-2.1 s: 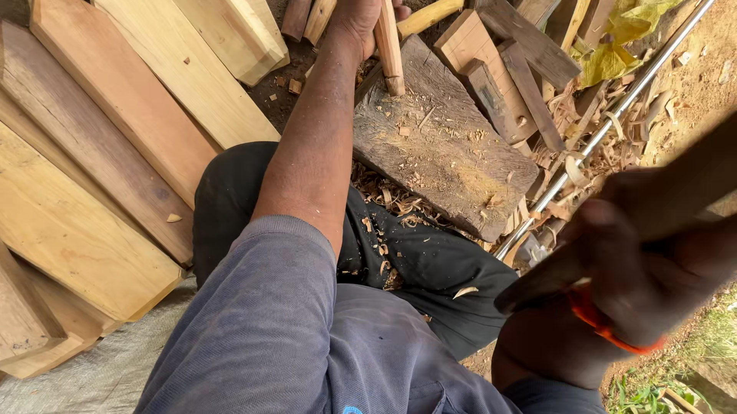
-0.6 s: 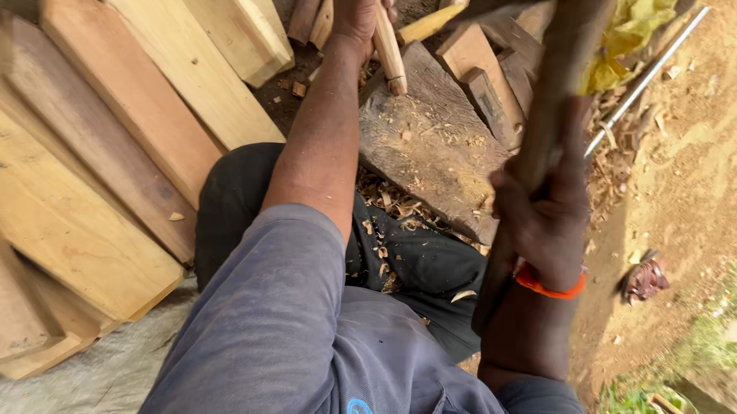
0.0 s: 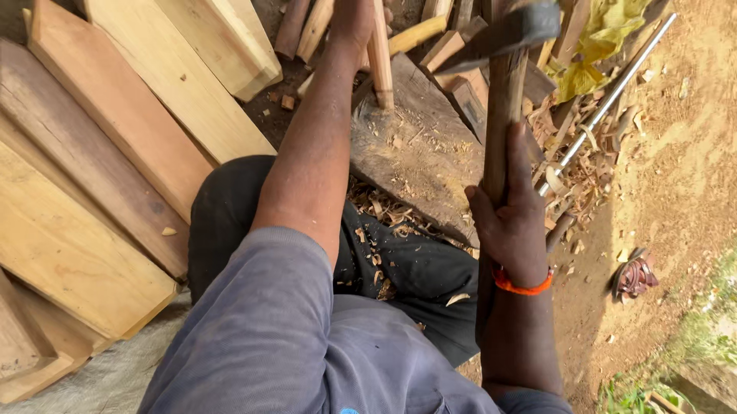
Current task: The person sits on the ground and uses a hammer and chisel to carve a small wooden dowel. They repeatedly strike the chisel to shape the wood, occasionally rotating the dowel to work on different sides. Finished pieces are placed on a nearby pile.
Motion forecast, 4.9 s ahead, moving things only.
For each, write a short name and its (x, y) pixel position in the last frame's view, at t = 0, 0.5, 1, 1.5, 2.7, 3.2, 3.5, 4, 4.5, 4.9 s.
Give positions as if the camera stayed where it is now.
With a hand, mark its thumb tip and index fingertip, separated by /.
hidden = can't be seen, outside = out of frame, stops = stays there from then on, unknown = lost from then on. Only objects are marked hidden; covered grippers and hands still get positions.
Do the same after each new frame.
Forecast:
adze with wooden handle: (501, 144) (470, 167) (477, 166) (472, 164) (464, 132) (465, 137) (645, 197) (517, 129) (521, 131) (460, 135)
small wooden dowel: (379, 52) (391, 62) (385, 60) hidden (383, 62) (386, 63) (388, 63) (396, 58) (403, 55) (402, 57)
right hand: (475, 191)/(522, 129) (450, 203)/(488, 147) (452, 203)/(493, 147) (449, 202)/(485, 148) (446, 179)/(491, 102) (450, 181)/(491, 104) (532, 204)/(636, 144) (483, 190)/(546, 124) (484, 188)/(547, 121) (450, 187)/(476, 121)

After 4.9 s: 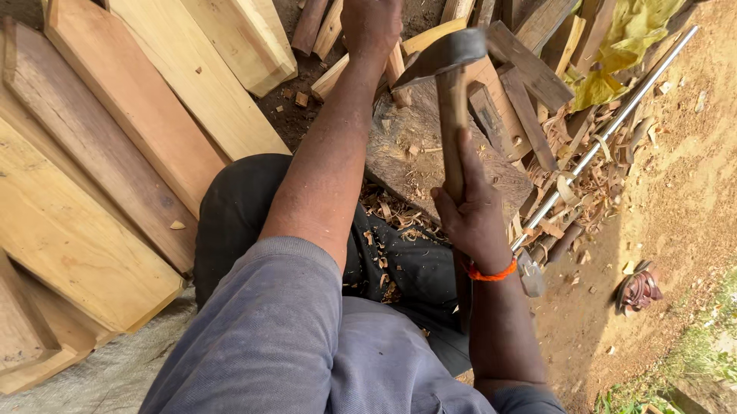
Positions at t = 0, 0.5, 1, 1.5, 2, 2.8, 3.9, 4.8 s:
adze with wooden handle: (454, 144) (656, 203) (635, 200) (528, 137) (514, 130) (636, 165) (663, 215) (432, 132)
small wooden dowel: (395, 60) (383, 55) (385, 57) (385, 58) (384, 56) (383, 52) (382, 58) (377, 49)
right hand: (442, 196)/(469, 130) (538, 210)/(675, 155) (525, 215)/(656, 174) (477, 214)/(534, 142) (475, 198)/(531, 127) (518, 212)/(610, 152) (545, 230)/(656, 198) (425, 189)/(453, 125)

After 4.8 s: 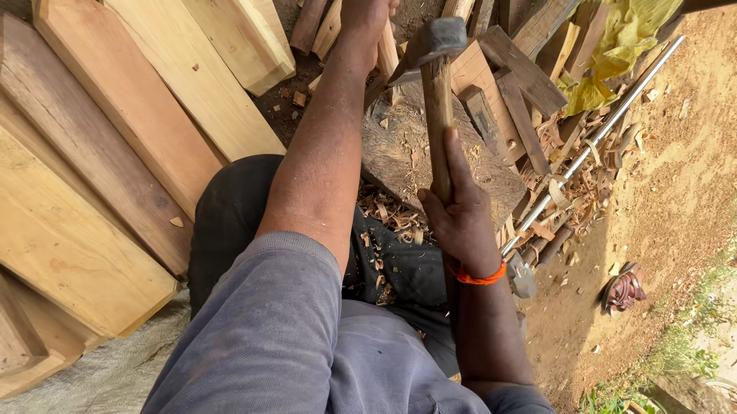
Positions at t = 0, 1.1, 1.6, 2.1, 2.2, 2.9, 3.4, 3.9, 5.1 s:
adze with wooden handle: (440, 138) (465, 141) (469, 147) (465, 146) (500, 146) (486, 141) (483, 153) (473, 153) (448, 143)
small wooden dowel: (387, 51) (400, 52) (403, 52) (395, 50) (391, 51) (391, 49) (393, 53) (392, 55) (386, 50)
left hand: outside/(391, 4) outside/(397, 1) outside outside outside outside outside outside (388, 4)/outside
right hand: (428, 195)/(462, 132) (445, 198)/(484, 128) (456, 193)/(506, 127) (460, 191)/(516, 117) (473, 201)/(535, 132) (463, 202)/(520, 133) (460, 197)/(511, 126) (447, 199)/(485, 137) (441, 196)/(481, 127)

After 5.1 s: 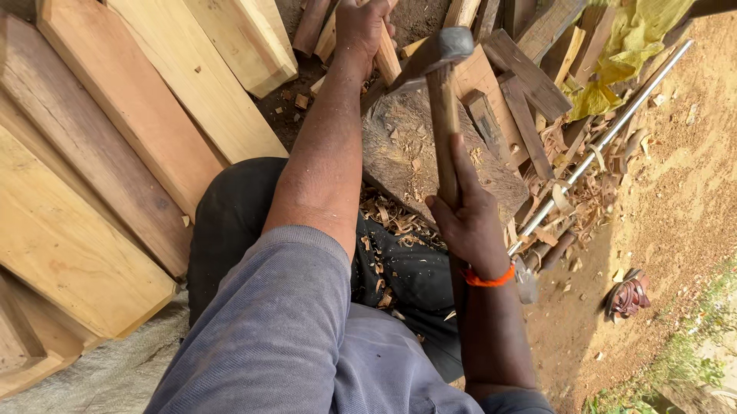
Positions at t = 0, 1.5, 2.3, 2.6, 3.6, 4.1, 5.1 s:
adze with wooden handle: (446, 144) (458, 169) (439, 148) (519, 154) (468, 169) (509, 158) (509, 156)
small wooden dowel: (385, 53) (377, 57) (378, 61) (378, 63) (449, 18) (377, 57) (380, 56)
left hand: (386, 8)/outside (384, 4)/(381, 8) outside/(379, 7) outside/(382, 7) (461, 17)/(446, 11) (381, 3)/(382, 11) (385, 5)/(382, 5)
right hand: (440, 196)/(478, 127) (438, 212)/(473, 155) (432, 199)/(466, 135) (463, 218)/(526, 159) (446, 207)/(487, 154) (465, 211)/(535, 148) (460, 209)/(525, 149)

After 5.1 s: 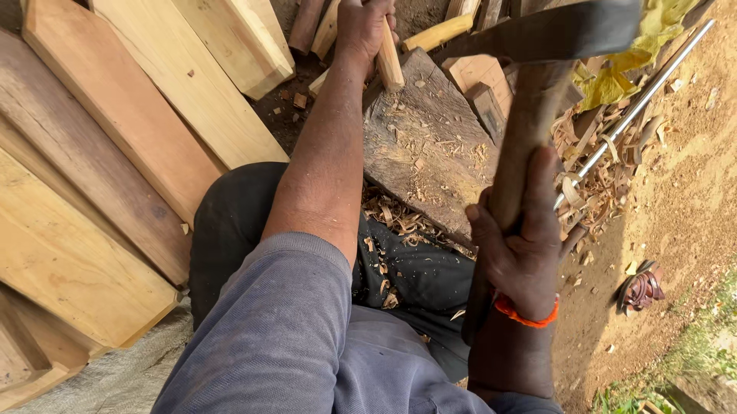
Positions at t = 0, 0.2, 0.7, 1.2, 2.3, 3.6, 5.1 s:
adze with wooden handle: (519, 155) (451, 149) (513, 266) (527, 299) (511, 295) (513, 302) (517, 295)
small wooden dowel: (387, 51) (380, 53) (399, 65) (429, 152) (379, 118) (377, 173) outside
left hand: outside outside (420, 18)/outside (424, 177)/(407, 153) (371, 106)/(396, 102) (377, 170)/(387, 151) outside
right hand: (467, 210)/(537, 147) (435, 199)/(473, 135) (484, 281)/(543, 243) (510, 299)/(569, 266) (497, 294)/(554, 266) (499, 294)/(559, 265) (492, 334)/(495, 256)

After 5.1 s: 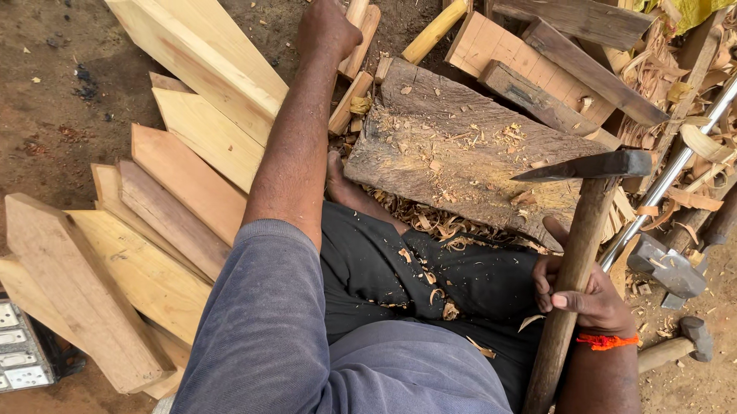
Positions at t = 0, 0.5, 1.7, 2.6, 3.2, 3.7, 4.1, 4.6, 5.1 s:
adze with wooden handle: (579, 253) (578, 256) (553, 258) (579, 260) (550, 247) (543, 253) (572, 271) (566, 266) (573, 266)
small wooden dowel: (356, 14) (359, 9) (454, 176) (498, 158) (497, 166) (498, 168) (516, 166) (489, 214) (467, 186)
left hand: (355, 35)/(336, 14) (356, 29)/(340, 8) (449, 187)/(470, 147) (516, 137)/(504, 137) (526, 143)/(514, 140) (522, 141)/(515, 141) (544, 155)/(529, 141) (481, 247)/(496, 194) (473, 205)/(468, 170)
right hand: (554, 301)/(544, 220) (552, 305)/(543, 221) (529, 277)/(535, 211) (551, 289)/(609, 236) (533, 282)/(575, 230) (521, 282)/(562, 228) (545, 296)/(594, 249) (540, 280)/(587, 228) (547, 275)/(593, 227)

